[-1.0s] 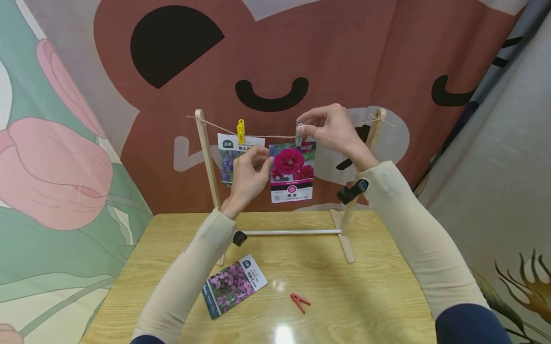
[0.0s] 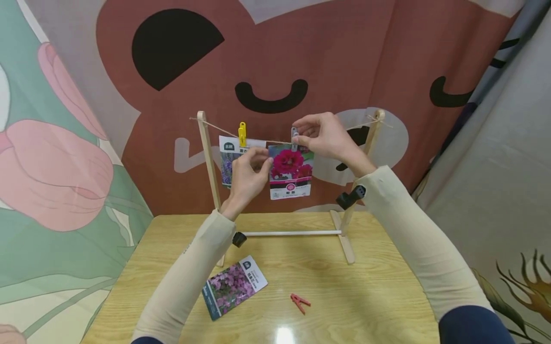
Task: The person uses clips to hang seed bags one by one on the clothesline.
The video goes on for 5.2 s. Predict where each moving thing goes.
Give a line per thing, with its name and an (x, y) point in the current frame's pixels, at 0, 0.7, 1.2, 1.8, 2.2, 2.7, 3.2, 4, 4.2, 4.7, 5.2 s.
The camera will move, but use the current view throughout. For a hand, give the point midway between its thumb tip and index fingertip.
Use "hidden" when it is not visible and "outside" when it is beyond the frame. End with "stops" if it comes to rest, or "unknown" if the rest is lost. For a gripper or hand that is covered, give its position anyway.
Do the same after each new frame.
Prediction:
left hand: (274, 157) (269, 158) (264, 162) (255, 179) (251, 190) (250, 203) (246, 211) (243, 220) (243, 224) (243, 233) (243, 240)
right hand: (295, 133) (295, 133) (302, 133) (309, 156) (310, 179) (312, 199) (313, 214) (315, 234) (315, 240) (312, 254) (311, 265)

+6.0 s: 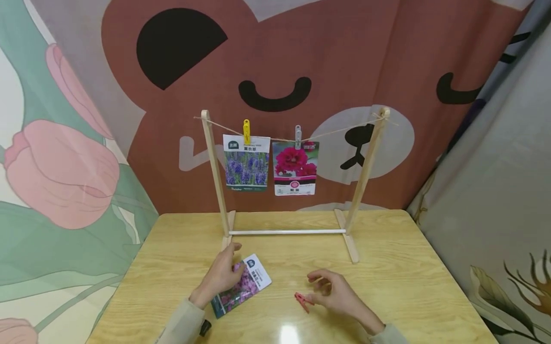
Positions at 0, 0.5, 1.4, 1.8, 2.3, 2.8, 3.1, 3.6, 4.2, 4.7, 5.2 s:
pink-purple flower seed packet: (239, 287) (239, 287) (239, 287) (239, 287) (240, 287) (239, 288) (240, 288) (245, 279) (259, 264) (270, 254) (283, 243)
red clip: (303, 301) (303, 300) (304, 300) (305, 299) (305, 298) (308, 293) (313, 291) (322, 279) (331, 262) (339, 246) (346, 232)
left hand: (244, 256) (244, 267) (244, 272) (245, 271) (243, 269) (244, 264) (246, 262) (251, 257) (257, 248) (264, 240) (271, 233)
right hand: (309, 288) (309, 308) (310, 310) (310, 305) (310, 302) (314, 296) (316, 290) (323, 275) (333, 257) (340, 241) (347, 227)

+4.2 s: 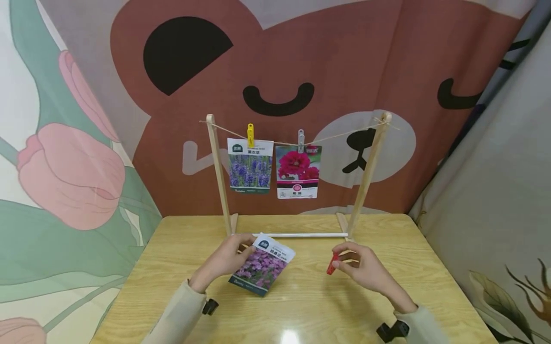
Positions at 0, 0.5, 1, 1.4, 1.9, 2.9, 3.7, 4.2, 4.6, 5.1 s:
pink-purple flower seed packet: (262, 265) (273, 255) (286, 244) (289, 236) (299, 228) (320, 207) (327, 195) (333, 187) (335, 184) (339, 180)
red clip: (333, 264) (341, 248) (348, 234) (349, 223) (356, 215) (364, 185) (363, 162) (362, 151) (361, 144) (359, 135)
left hand: (260, 250) (266, 241) (274, 235) (277, 227) (286, 218) (307, 195) (315, 184) (320, 176) (322, 173) (326, 166)
right hand: (335, 259) (342, 244) (349, 229) (351, 220) (359, 212) (369, 180) (368, 155) (368, 143) (367, 136) (366, 125)

